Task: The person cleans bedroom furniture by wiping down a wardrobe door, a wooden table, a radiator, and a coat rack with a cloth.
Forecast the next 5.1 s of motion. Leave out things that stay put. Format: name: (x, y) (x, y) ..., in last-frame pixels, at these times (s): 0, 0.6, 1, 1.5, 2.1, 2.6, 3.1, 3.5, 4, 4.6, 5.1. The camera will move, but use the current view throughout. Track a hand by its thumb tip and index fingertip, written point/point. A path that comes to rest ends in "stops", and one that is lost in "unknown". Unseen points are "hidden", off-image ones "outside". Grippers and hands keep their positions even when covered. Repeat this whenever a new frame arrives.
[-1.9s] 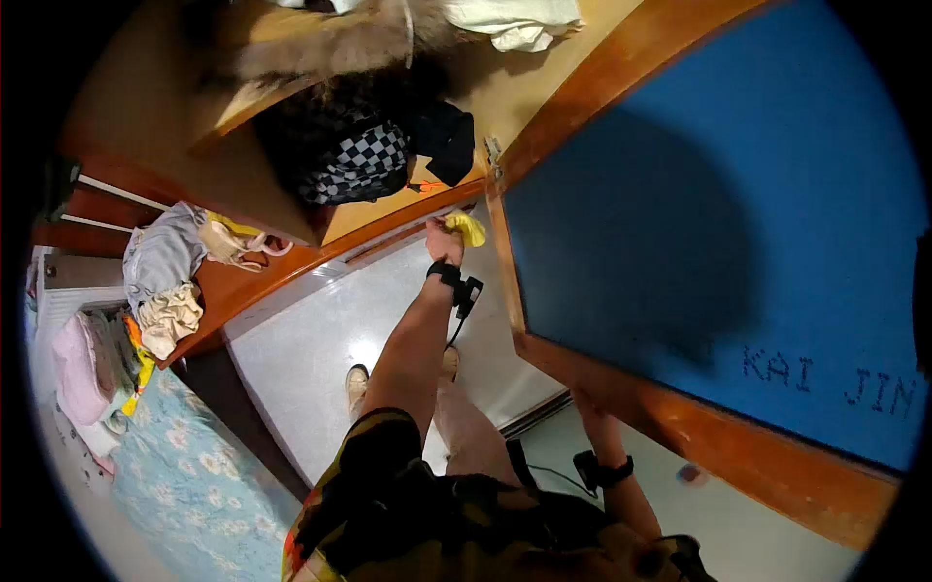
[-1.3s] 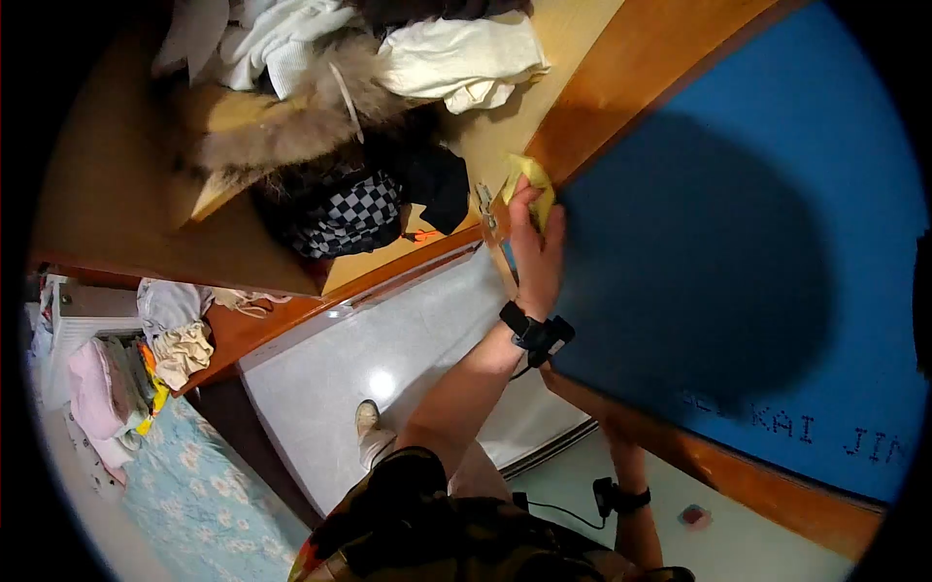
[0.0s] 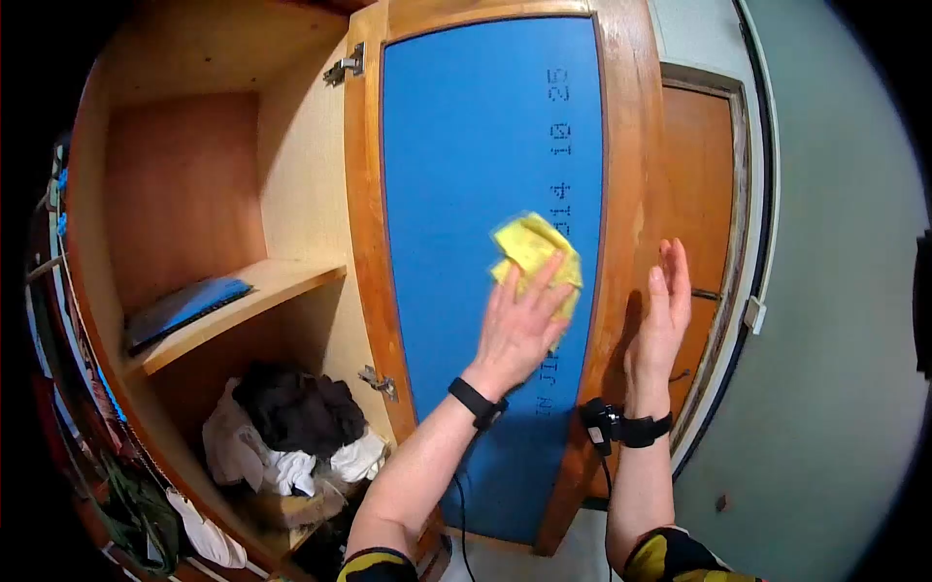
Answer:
yellow cleaning cloth: (537, 259) (509, 122) (418, 66) (562, 41) (419, 1) (635, 71) (591, 360) (606, 333) (580, 399) (514, 511) (444, 509)
wooden wardrobe door with blue panel: (498, 262) (480, 235) (491, 216) (491, 222) (487, 209) (486, 244) (477, 292) (470, 371) (525, 390) (548, 398) (536, 405)
left hand: (560, 320)/(566, 283) (538, 166)/(538, 129) (453, 81)/(439, 56) (583, 71)/(589, 42) (422, 15)/outside (616, 82)/(634, 59) (584, 386)/(602, 368) (594, 355)/(616, 333) (573, 425)/(581, 398) (531, 522)/(510, 509) (462, 510)/(440, 508)
right hand: (657, 269)/(675, 243) (629, 262)/(647, 234) (624, 259)/(648, 235) (633, 263)/(646, 237) (638, 268)/(651, 238) (680, 261)/(651, 238) (661, 293)/(636, 274) (647, 313)/(620, 299) (653, 343)/(632, 327) (587, 483)/(577, 485) (580, 496)/(575, 501)

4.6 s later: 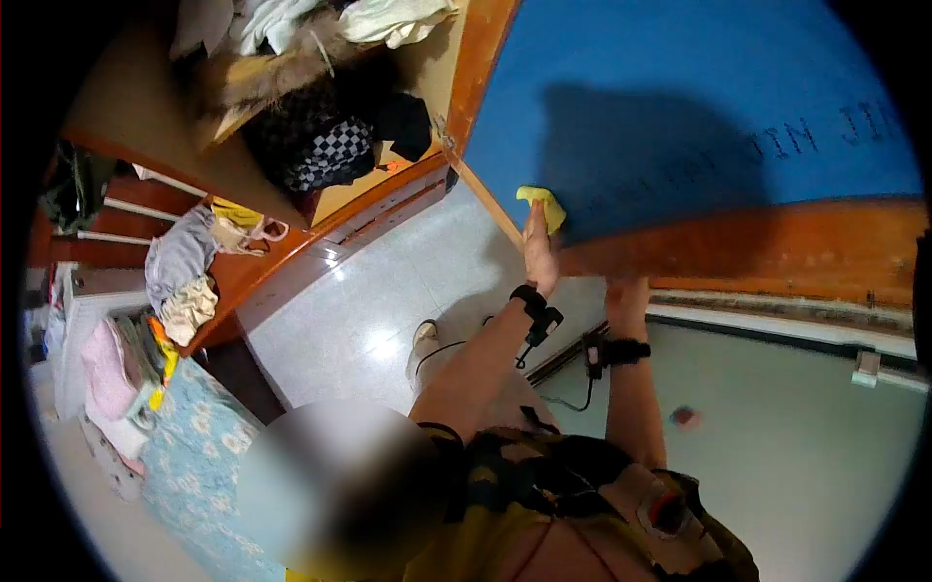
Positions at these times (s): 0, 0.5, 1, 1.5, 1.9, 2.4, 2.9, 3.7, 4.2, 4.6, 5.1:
yellow cleaning cloth: (543, 207) (467, 142) (459, 167) (524, 246) (551, 261) (398, 284) (289, 315) (231, 275) (214, 244) (210, 221) (141, 285)
wooden wardrobe door with blue panel: (692, 131) (661, 120) (658, 156) (653, 169) (641, 136) (613, 146) (358, 122) (222, 110) (179, 189) stops
yellow bag with green plush figure: (237, 212) (237, 212) (237, 212) (237, 212) (237, 212) (237, 212) (237, 212) (237, 212) (237, 196) (237, 189) (146, 228)
beige tote bag with pink trim: (236, 237) (236, 237) (236, 237) (236, 237) (236, 237) (236, 237) (236, 237) (236, 237) (234, 229) (254, 226) (129, 268)
left hand: (549, 236)/(541, 200) (486, 157)/(464, 138) (471, 173)/(465, 164) (540, 254)/(538, 255) (550, 263)/(547, 266) (386, 281)/(397, 275) (280, 319)/(288, 309) (222, 280)/(225, 269) (204, 245)/(210, 238) (205, 221)/(210, 212) (134, 288)/(138, 279)
right hand: (640, 258)/(628, 247) (618, 259)/(606, 256) (595, 268)/(582, 262) (582, 270)/(570, 269) (565, 267)/(550, 268) (478, 310)/(473, 315) (355, 278)/(359, 282) (281, 261)/(281, 252) (231, 209)/(240, 173) (246, 202)/(252, 192) (138, 270)/(128, 258)

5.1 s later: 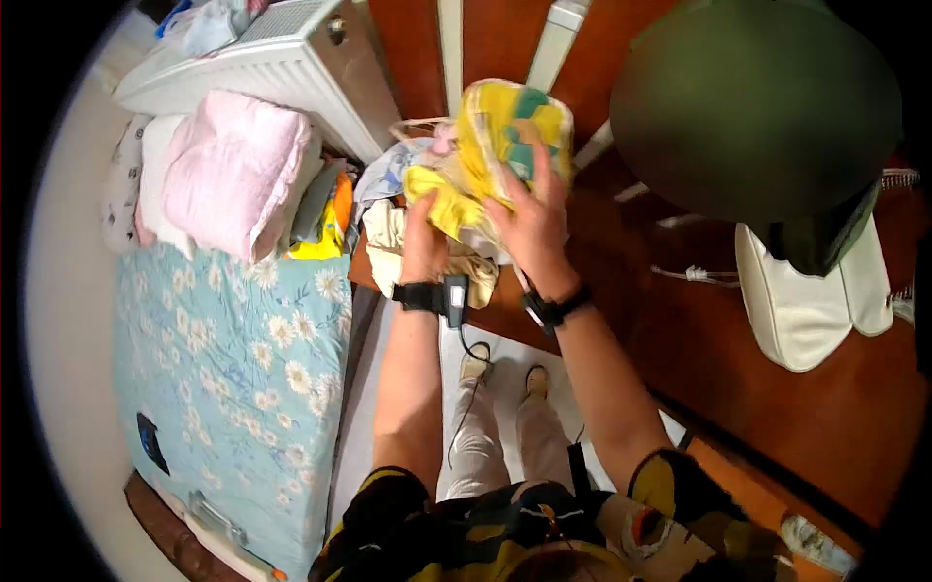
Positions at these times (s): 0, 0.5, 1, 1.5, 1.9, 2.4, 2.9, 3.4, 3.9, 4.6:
yellow cleaning cloth: (441, 199) (420, 252) (577, 329) (610, 333) (623, 281) (608, 220) (646, 224) (613, 341) (590, 310) (583, 212)
yellow bag with green plush figure: (515, 137) (483, 165) stops
left hand: (429, 190)/(440, 179) (415, 255)/(405, 235) (559, 319)/(567, 296) (590, 352)/(604, 336) (610, 308)/(631, 291) (616, 236)/(613, 210) (643, 249)/(655, 236) (603, 365)/(622, 355) (589, 344)/(599, 322) (600, 241)/(596, 212)
right hand: (487, 205)/(495, 168) (492, 239)/(497, 207) (605, 328)/(595, 317) (642, 352)/(654, 333) (614, 397)/(616, 382) (632, 355)/(631, 343) (636, 374)/(632, 363) (622, 400)/(621, 390) (618, 399)/(615, 393) (610, 386)/(603, 379)

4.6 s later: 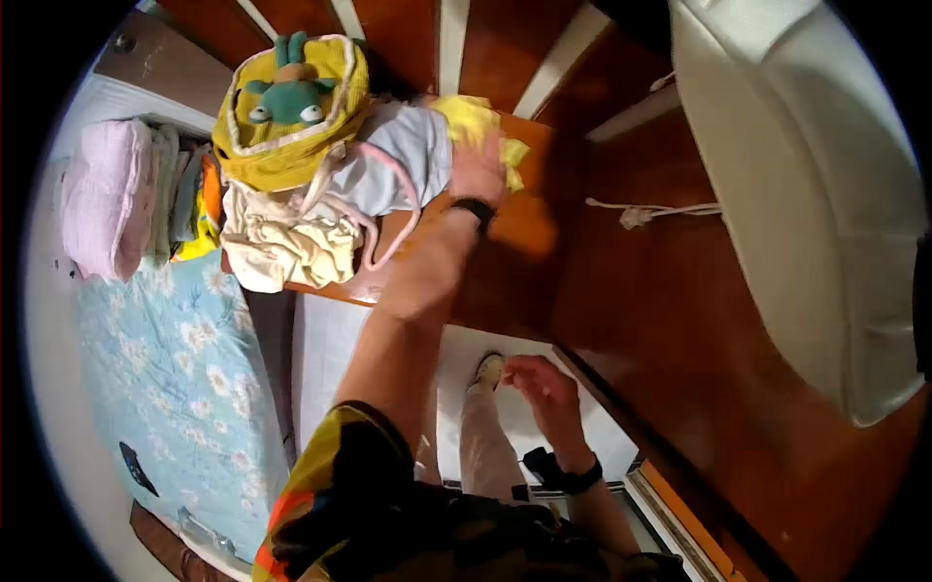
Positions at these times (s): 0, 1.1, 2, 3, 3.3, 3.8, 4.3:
yellow cleaning cloth: (478, 134) (323, 284) (287, 229) (308, 163) (394, 149) (317, 146) (338, 106)
yellow bag with green plush figure: (291, 111) (291, 111) (359, 125) (484, 143) (462, 142) (507, 151) (553, 171)
beige tote bag with pink trim: hidden (228, 182) (313, 172) hidden hidden hidden hidden
light gray garment: (396, 157) (396, 157) (244, 157) (553, 245) (546, 196) stops
cream garment: (287, 243) (287, 243) (360, 261) (467, 275) stops
left hand: (507, 168)/(497, 132) (313, 301)/(312, 290) (265, 176)/(290, 155) (321, 181)/(308, 172) (388, 183)/(391, 152) (322, 181)/(319, 156) (337, 120)/(335, 95)
right hand: (517, 375)/(508, 364) (314, 154)/(341, 104) (422, 183)/(436, 151) (565, 201)/(572, 129) (521, 184)/(513, 136) (527, 193)/(551, 155) (567, 232)/(582, 210)

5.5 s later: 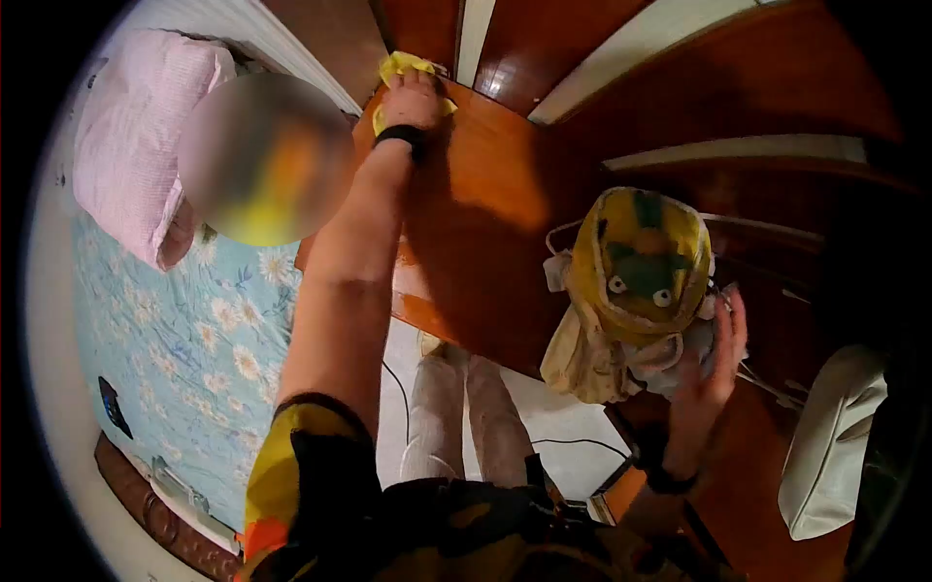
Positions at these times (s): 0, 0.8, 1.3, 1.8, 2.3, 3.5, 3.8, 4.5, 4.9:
yellow cleaning cloth: (411, 81) (408, 101) (344, 216) (512, 303) (349, 204) (456, 270) (303, 226) (526, 184) (368, 142)
yellow bag with green plush figure: (641, 265) (641, 247) (654, 260) (657, 260) (655, 259) (656, 252) (655, 254) stops
left hand: (428, 97)/(420, 77) (401, 108)/(398, 81) (362, 223)/(337, 194) (490, 324)/(512, 315) (364, 238)/(361, 207) (470, 313)/(473, 276) (321, 244)/(298, 215) (519, 229)/(531, 205) (370, 179)/(375, 144)
right hand: (689, 352)/(713, 303) (562, 247)/(570, 215) (610, 272)/(618, 247) (613, 274)/(618, 248) (611, 271)/(612, 245) (607, 265)/(603, 241) (605, 266)/(604, 243) (604, 272)/(606, 252) (604, 262)/(606, 245)

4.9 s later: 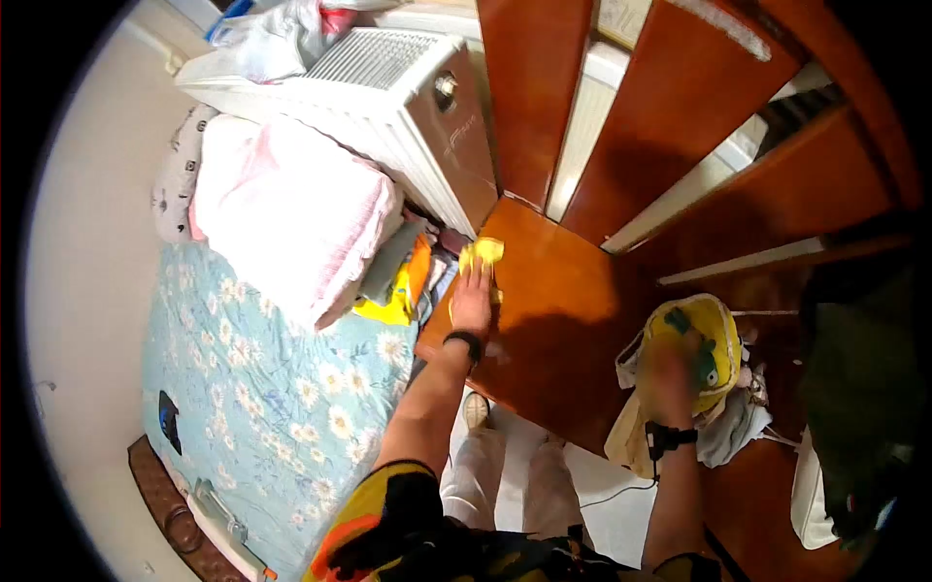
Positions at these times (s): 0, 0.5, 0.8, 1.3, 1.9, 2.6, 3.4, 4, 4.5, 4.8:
yellow cleaning cloth: (481, 262) (450, 282) (448, 272) (212, 173) hidden hidden (485, 334) (526, 246) (484, 262) (506, 196)
yellow bag with green plush figure: (693, 354) (581, 328) (581, 328) (581, 328) (581, 328) (581, 328) (600, 300) (622, 335) (620, 345) (619, 345)
left hand: (481, 291)/(486, 264) (401, 288)/(438, 239) (382, 278)/(460, 183) (138, 205)/(208, 69) unknown
right hand: (656, 359)/(657, 345) (586, 366)/(584, 334) (508, 367)/(526, 245) unknown

